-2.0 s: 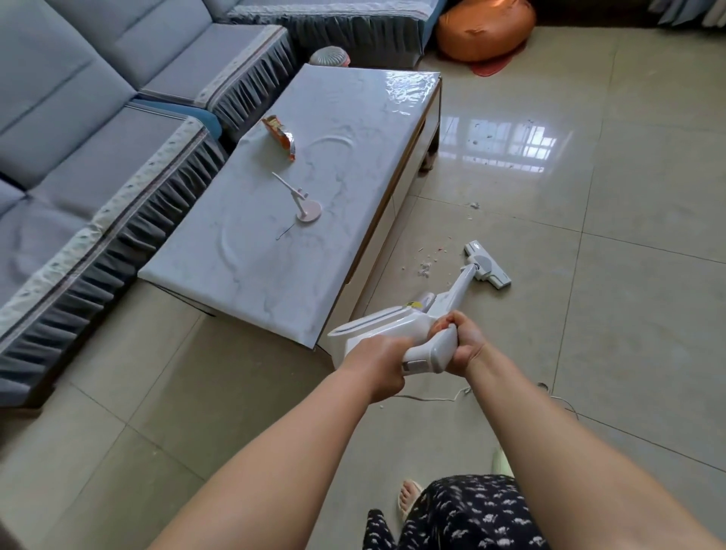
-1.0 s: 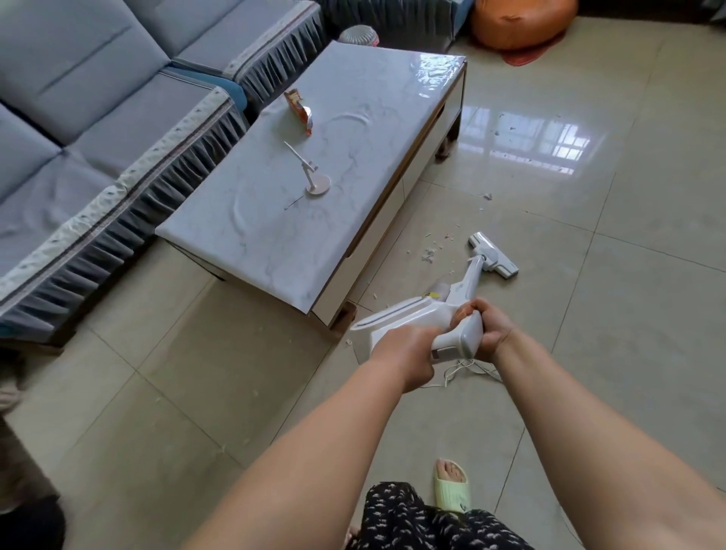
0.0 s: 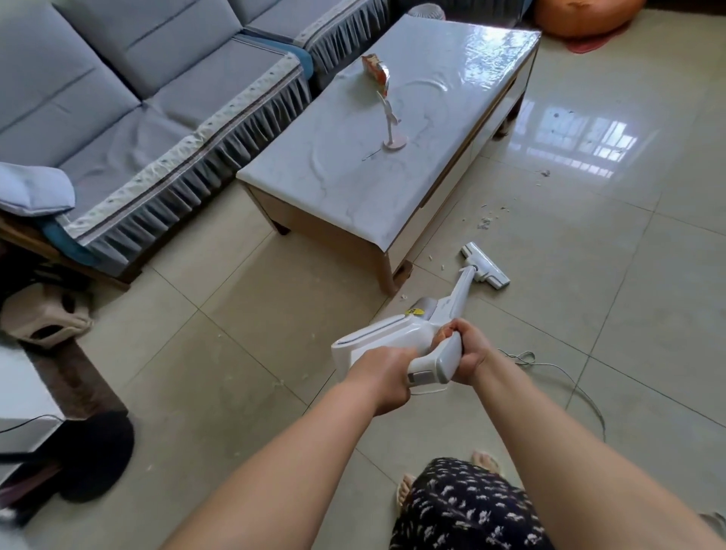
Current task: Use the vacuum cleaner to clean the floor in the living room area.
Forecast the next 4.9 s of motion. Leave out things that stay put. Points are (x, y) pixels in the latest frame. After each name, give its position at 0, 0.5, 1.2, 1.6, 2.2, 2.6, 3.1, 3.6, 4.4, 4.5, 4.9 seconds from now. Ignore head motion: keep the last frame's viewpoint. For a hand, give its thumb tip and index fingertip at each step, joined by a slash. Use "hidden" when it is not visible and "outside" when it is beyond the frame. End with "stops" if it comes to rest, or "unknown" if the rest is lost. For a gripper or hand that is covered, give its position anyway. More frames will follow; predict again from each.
white corded stick vacuum cleaner: (416, 328) (466, 319) (386, 408) (288, 509) (325, 487) (351, 482) (309, 536) outside outside outside outside
left hand: (405, 374)/(420, 362) (471, 364)/(482, 347) (379, 468)/(392, 451) outside outside/(334, 527) outside/(366, 522) outside outside outside outside outside
right hand: (440, 331)/(452, 334) (497, 314)/(508, 317) (409, 394)/(420, 395) (320, 493)/(332, 493) (361, 466)/(373, 471) (389, 458)/(400, 465) (346, 507)/(356, 513) outside outside outside outside

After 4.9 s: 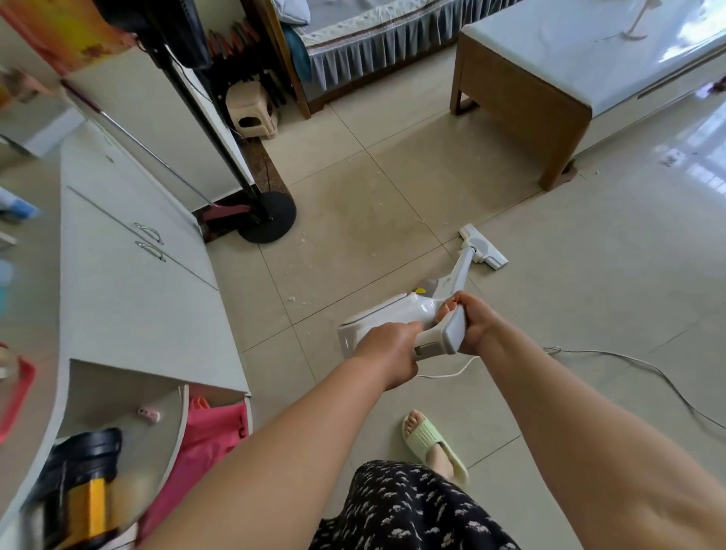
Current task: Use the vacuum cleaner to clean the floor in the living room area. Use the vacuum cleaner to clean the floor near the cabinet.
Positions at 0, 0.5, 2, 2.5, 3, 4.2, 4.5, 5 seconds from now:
white corded stick vacuum cleaner: (417, 306) (386, 402) outside outside (281, 498) outside outside outside
left hand: (411, 351)/(421, 337) (376, 470)/(389, 447) outside outside outside outside outside outside
right hand: (442, 301)/(454, 303) (418, 396)/(431, 402) outside outside (309, 476)/(320, 478) outside outside outside

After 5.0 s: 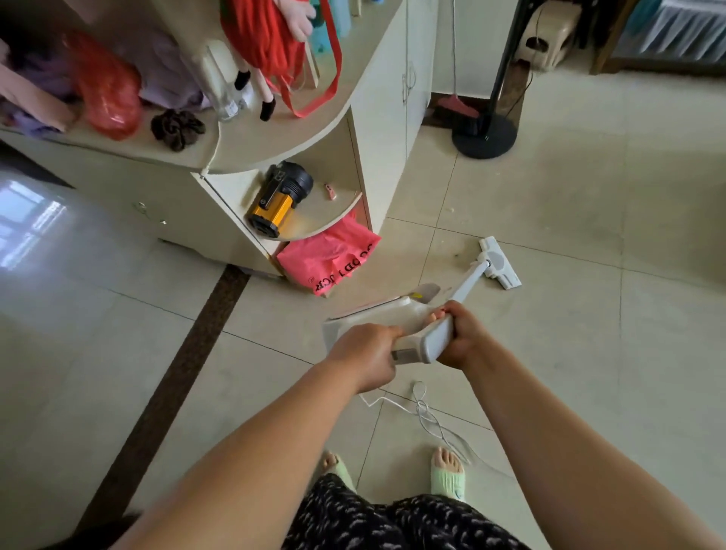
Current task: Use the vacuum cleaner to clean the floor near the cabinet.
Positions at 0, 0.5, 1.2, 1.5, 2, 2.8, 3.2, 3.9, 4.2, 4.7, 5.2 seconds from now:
white corded stick vacuum cleaner: (413, 310) (465, 356) (548, 486) (579, 411) (646, 271) (669, 285) (692, 406) (693, 512) (665, 425) (635, 318) (592, 276)
left hand: (389, 352)/(406, 341) (454, 405)/(466, 384) outside/(567, 547) (597, 478)/(596, 459) (663, 319)/(657, 302) (705, 328)/(688, 312) outside/(723, 455) outside (720, 500)/(705, 482) (669, 377)/(656, 363) (608, 329)/(605, 316)
right hand: (435, 310)/(442, 314) (488, 347)/(497, 348) (567, 470)/(580, 467) (596, 399)/(612, 399) (646, 263)/(679, 256) (659, 264)/(688, 260) (663, 362)/(723, 375) (677, 468)/(710, 468) (655, 398)/(682, 394) (638, 305)/(649, 301) (594, 266)/(612, 264)

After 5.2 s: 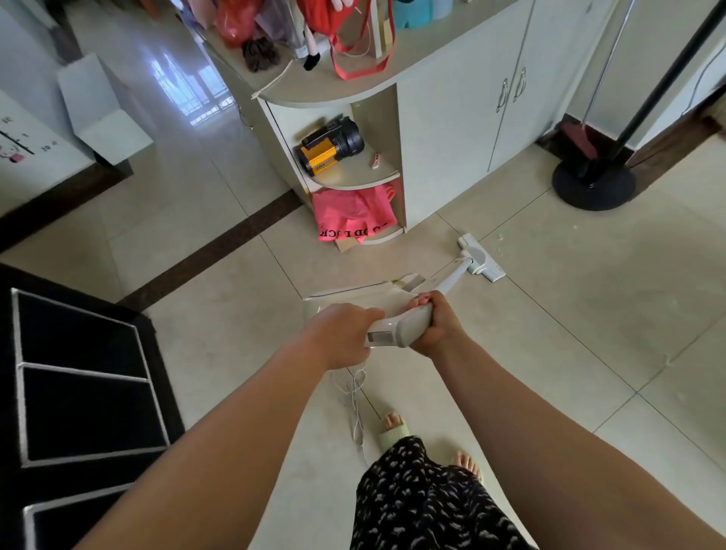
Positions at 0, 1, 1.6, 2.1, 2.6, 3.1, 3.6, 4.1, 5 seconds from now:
white corded stick vacuum cleaner: (396, 296) (401, 212) (453, 177) (476, 154) (535, 152) (540, 135) (544, 114) (574, 108) outside
left hand: (366, 336)/(376, 328) (362, 236)/(373, 237) (413, 195)/(426, 194) (431, 167)/(442, 168) (495, 162)/(507, 166) (498, 140)/(509, 144) (505, 119)/(515, 124) (534, 113)/(543, 116) (683, 101)/(697, 104)
right hand: (415, 295)/(427, 301) (418, 222)/(424, 225) (468, 187)/(474, 191) (488, 165)/(497, 168) (550, 166)/(561, 168) (554, 149)/(559, 154) (560, 128)/(564, 130) (591, 126)/(591, 125) outside

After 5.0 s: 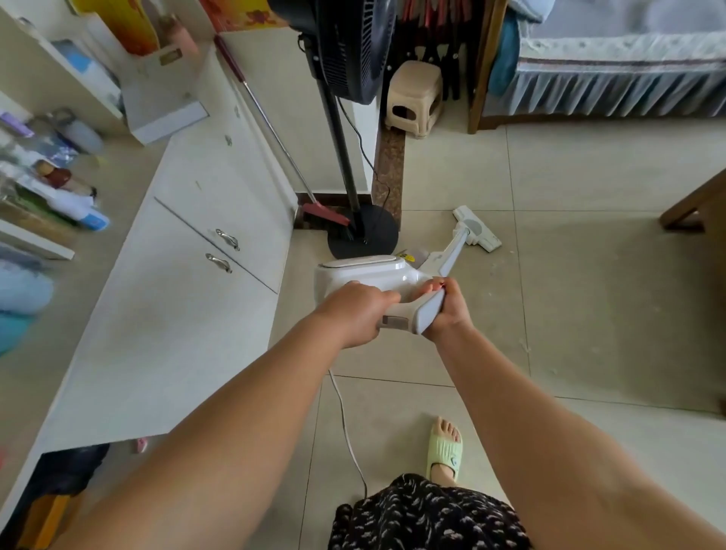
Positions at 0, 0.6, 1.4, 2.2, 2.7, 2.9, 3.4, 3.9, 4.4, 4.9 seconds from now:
white corded stick vacuum cleaner: (405, 274) (453, 232) (449, 314) (400, 452) (468, 543) outside outside outside outside outside
left hand: (376, 313)/(390, 304) (429, 267)/(441, 262) (430, 361)/(447, 350) (370, 518)/(390, 504) outside outside outside outside outside outside
right hand: (433, 276)/(441, 286) (477, 236)/(486, 241) (480, 313)/(487, 320) (436, 446)/(444, 453) (503, 531)/(519, 546) outside outside outside outside outside

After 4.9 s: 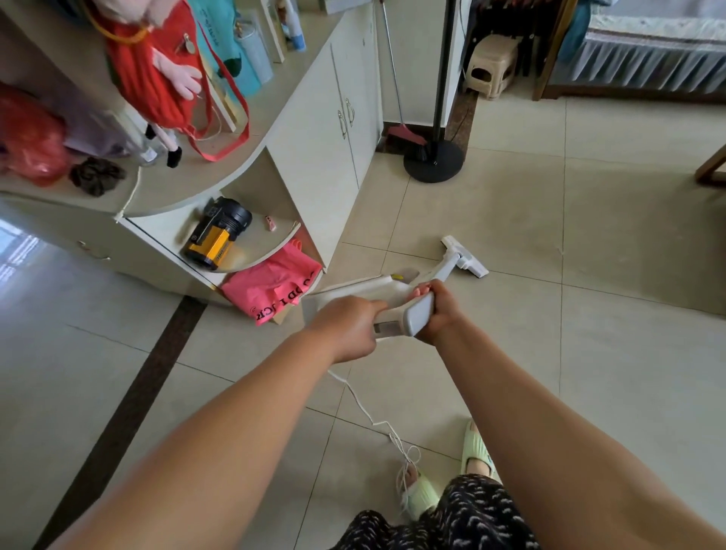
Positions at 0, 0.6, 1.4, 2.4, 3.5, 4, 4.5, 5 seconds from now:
white corded stick vacuum cleaner: (395, 291) (405, 281) (388, 257) (468, 235) (604, 190) (630, 166) (657, 150) (711, 129)
left hand: (369, 326)/(389, 311) (369, 314)/(378, 305) (341, 278)/(354, 273) (426, 250)/(437, 248) (571, 202)/(581, 201) (604, 180)/(613, 179) (633, 161)/(643, 163) (689, 138)/(700, 139)
right hand: (418, 285)/(426, 289) (421, 287)/(430, 295) (398, 264)/(408, 269) (480, 244)/(492, 249) (616, 203)/(628, 205) (646, 184)/(655, 186) (678, 164)/(680, 170) outside

